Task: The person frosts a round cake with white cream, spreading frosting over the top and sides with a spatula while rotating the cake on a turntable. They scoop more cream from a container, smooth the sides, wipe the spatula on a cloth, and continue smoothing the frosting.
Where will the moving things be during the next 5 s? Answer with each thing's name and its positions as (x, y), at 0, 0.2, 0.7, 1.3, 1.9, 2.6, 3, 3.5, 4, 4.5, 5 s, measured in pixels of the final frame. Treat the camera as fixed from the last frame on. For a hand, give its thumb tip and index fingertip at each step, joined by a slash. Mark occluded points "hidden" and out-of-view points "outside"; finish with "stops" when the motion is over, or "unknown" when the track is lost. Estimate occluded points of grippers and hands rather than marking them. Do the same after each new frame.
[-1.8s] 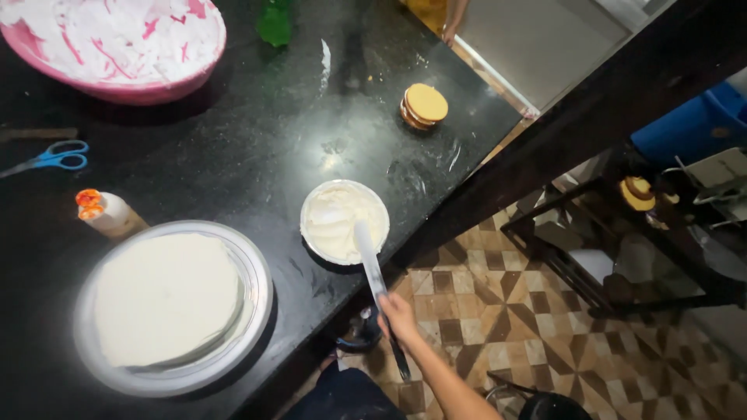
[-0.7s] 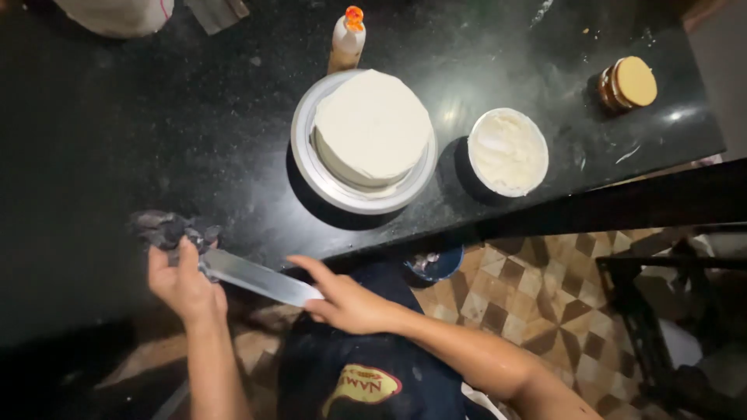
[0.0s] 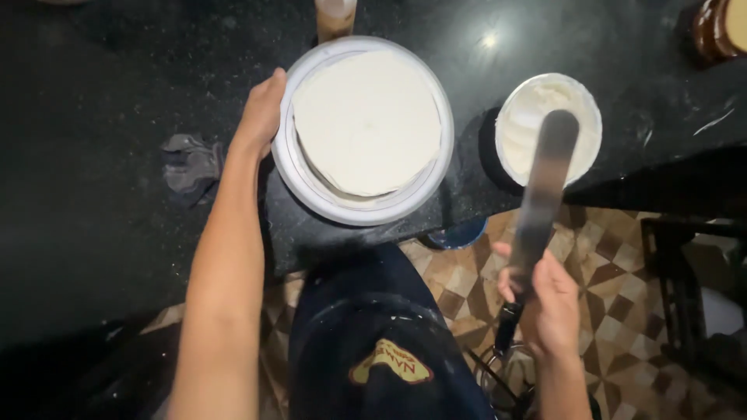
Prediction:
long metal spatula with black handle: (535, 224) (556, 213) (588, 126) (475, 109) (466, 108) (407, 149) (342, 192) (527, 203) (516, 237) (497, 224) (517, 229)
round silver cake turntable: (363, 132) (370, 124) (362, 91) (357, 121) (359, 132) (361, 148) (355, 141) (361, 113) (373, 121) stops
round white frosted cake: (366, 123) (374, 115) (372, 76) (367, 115) (370, 129) (368, 143) (363, 135) (371, 106) (386, 114) (386, 114) (378, 111)
left hand: (282, 75)/(303, 82) (278, 77)/(301, 84) (291, 166)/(315, 162) (283, 181)/(308, 172) (288, 182)/(310, 173) (301, 184)/(318, 174) (298, 182)/(320, 177) (271, 83)/(287, 88) (303, 79)/(295, 57) (384, 148)/(363, 104) (268, 74)/(276, 71)
right hand: (543, 259)/(514, 243) (540, 253)/(546, 219) (524, 207)/(559, 152) (494, 157)/(491, 119) (488, 140)/(474, 105) (442, 186)/(413, 149) (409, 231)/(386, 200) (512, 246)/(524, 225) (498, 289)/(519, 261) (483, 271)/(504, 244) (495, 265)/(512, 242)

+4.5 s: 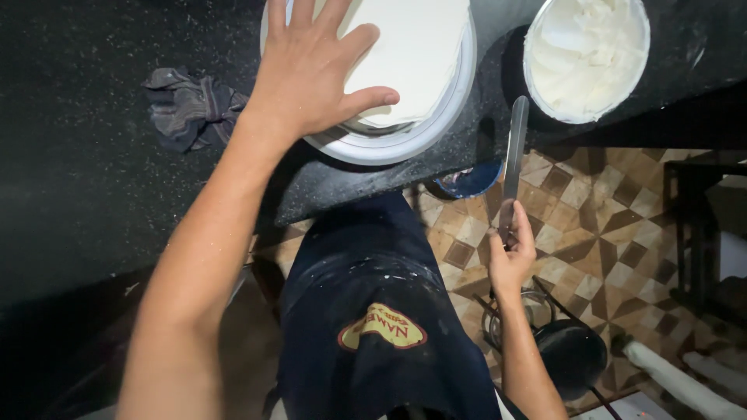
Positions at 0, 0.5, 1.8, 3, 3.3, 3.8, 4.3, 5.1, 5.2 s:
long metal spatula with black handle: (511, 181) (534, 186) (481, 112) (474, 125) (478, 131) (462, 128) (578, 109) (325, 137) (250, 110)
dark grey cloth: (190, 111) (190, 111) (190, 111) (190, 111) (190, 111) (190, 111) (190, 111) (228, 135) (227, 151)
round silver cake turntable: (371, 64) (368, 63) (365, 123) (365, 123) (365, 123) (365, 123) (398, 44) (376, 9) (376, 9)
round white frosted cake: (394, 56) (379, 50) (386, 121) (386, 121) (386, 121) (398, 79) (408, 41) outside outside
left hand: (387, 97)/(362, 42) (246, 6)/(257, 3) (472, 185)/(463, 144) (455, 184)/(452, 148) (455, 186)/(451, 150) (441, 188)/(445, 155) (349, 136)/(351, 122) (216, 128)/(198, 108) (249, 167)/(216, 133)
right hand: (493, 231)/(517, 203) (507, 225)/(527, 201) (505, 143)/(488, 112) (495, 147)/(485, 122) (495, 152)/(486, 125) (491, 148)/(475, 125) (557, 160)/(577, 122) (369, 183)/(363, 145) (298, 173)/(286, 128)

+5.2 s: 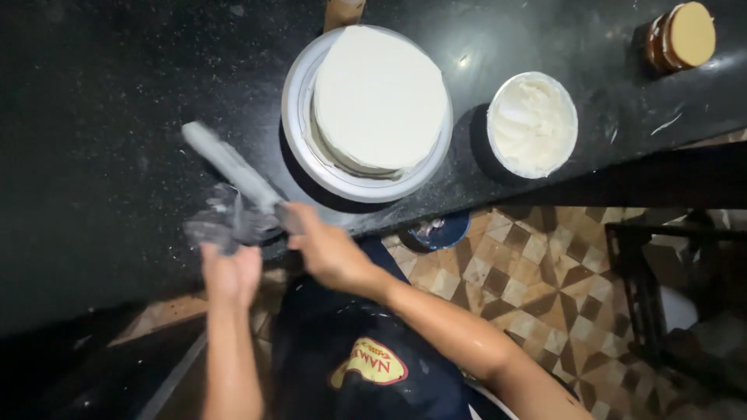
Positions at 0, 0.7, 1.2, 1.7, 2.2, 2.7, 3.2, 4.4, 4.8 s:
long metal spatula with black handle: (259, 190) (385, 163) (472, 144) (467, 148) (434, 165) (365, 200) (280, 230) (500, 144) (481, 143)
dark grey cloth: (231, 224) (214, 191) (214, 191) (214, 191) (214, 191) (214, 191) (197, 178) (212, 169) (212, 169)
round silver cake turntable: (366, 114) (361, 127) (364, 165) (369, 173) (365, 183) (374, 187) (362, 144) (357, 139) (363, 147)
round white frosted cake: (379, 99) (376, 115) (376, 160) (378, 168) (373, 177) (382, 178) (378, 138) (372, 131) (376, 144)
left hand: (249, 237)/(219, 208) (307, 207)/(301, 191) (267, 192)/(303, 185) (268, 191)/(307, 184) (269, 190)/(305, 181) (262, 187)/(301, 176) (212, 184)/(195, 179) (240, 155)/(255, 142) (284, 184)/(303, 170)
right hand: (298, 243)/(289, 204) (455, 264)/(445, 238) (486, 173)/(477, 148) (480, 168)/(466, 142) (456, 188)/(438, 165) (405, 233)/(377, 208) (339, 273)/(317, 243) (511, 213)/(517, 176) (490, 184)/(494, 151)

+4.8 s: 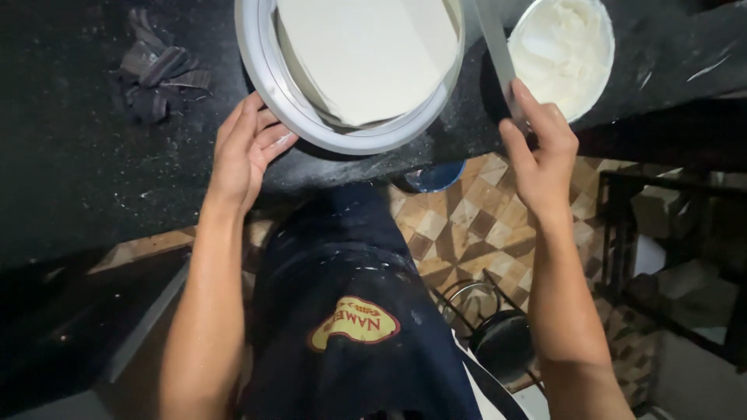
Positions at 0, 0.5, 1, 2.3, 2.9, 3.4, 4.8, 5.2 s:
long metal spatula with black handle: (504, 70) (481, 66) (461, 84) (525, 126) (566, 154) (483, 145) (496, 121) (523, 137)
round silver cake turntable: (350, 56) (358, 75) (356, 91) (359, 47) (370, 24) (370, 24) (370, 24) (394, 1)
round white frosted cake: (368, 52) (376, 74) (374, 87) (378, 41) (391, 9) (391, 9) (391, 9) outside
left hand: (247, 101)/(274, 86) (246, 99)/(280, 91) (256, 100)/(285, 90) (249, 11)/(265, 17) (485, 242)/(476, 239) (435, 255)/(412, 255) (388, 175)/(387, 180) (300, 80)/(319, 96)
right hand: (505, 126)/(518, 83) (485, 104)/(493, 68) (467, 120)/(470, 85) (508, 173)/(524, 148) (561, 189)/(534, 172) (512, 125)/(466, 114) (520, 95)/(480, 84) (523, 141)/(504, 150)

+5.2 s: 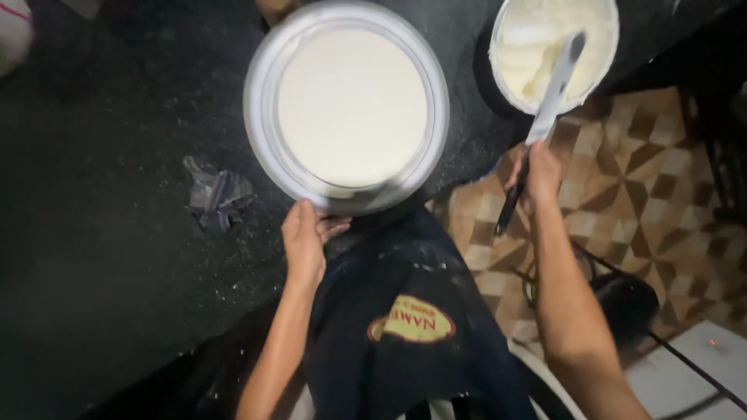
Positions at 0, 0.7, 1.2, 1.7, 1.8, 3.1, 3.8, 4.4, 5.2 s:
long metal spatula with black handle: (540, 131) (552, 197) (475, 248) (428, 225) (424, 221) (419, 233) (420, 234) (531, 134) (490, 201)
round silver cake turntable: (347, 108) (356, 125) stops
round white frosted cake: (353, 108) (357, 132) stops
left hand: (304, 198)/(326, 197) (440, 278)/(455, 277) (423, 378)/(427, 375) (420, 297)/(435, 313) (415, 294)/(432, 307) (409, 307)/(428, 318) (412, 308)/(430, 319) (242, 139)/(242, 151) (460, 277)/(466, 260)
right hand: (542, 135)/(525, 150) (549, 220)/(533, 190) (509, 226)/(465, 204) (443, 210)/(404, 215) (439, 208)/(400, 213) (435, 215)/(400, 223) (434, 221)/(402, 228) (556, 114)/(522, 109) (492, 210)/(507, 174)

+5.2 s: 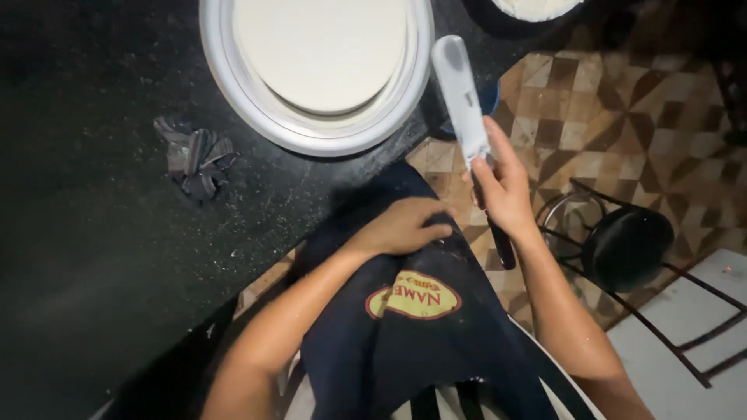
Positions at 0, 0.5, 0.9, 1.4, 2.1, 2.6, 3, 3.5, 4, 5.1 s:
long metal spatula with black handle: (475, 149) (442, 160) (430, 169) (544, 40) (502, 124) (134, 209) (344, 230) (523, 118) (434, 151) (383, 132)
dark grey cloth: (196, 160) (196, 160) (196, 160) (196, 160) (198, 183) (181, 219) (187, 128) (190, 171) stops
round silver cake turntable: (316, 52) (316, 52) (316, 52) (328, 58) (271, 23) (271, 23) (271, 23) (264, 42) (293, 70) (293, 70)
round white frosted cake: (320, 44) (320, 44) (320, 44) (332, 53) (265, 12) (265, 12) (265, 12) (253, 20) (285, 68) (285, 68)
left hand: (448, 231)/(453, 214) (384, 210)/(382, 197) (378, 194)/(374, 178) (297, 141)/(302, 128) (184, 179)/(177, 173) (167, 200)/(163, 194) (189, 133)/(154, 110) (152, 68)/(180, 54) (395, 254)/(396, 267) (373, 189)/(383, 218)
right hand: (478, 158)/(492, 119) (445, 176)/(446, 135) (439, 185)/(436, 142) (528, 61)/(557, 17) (497, 153)/(499, 127) (215, 226)/(182, 199) (394, 252)/(379, 242) (522, 153)/(503, 121) (465, 109)/(433, 96) (403, 105)/(362, 123)

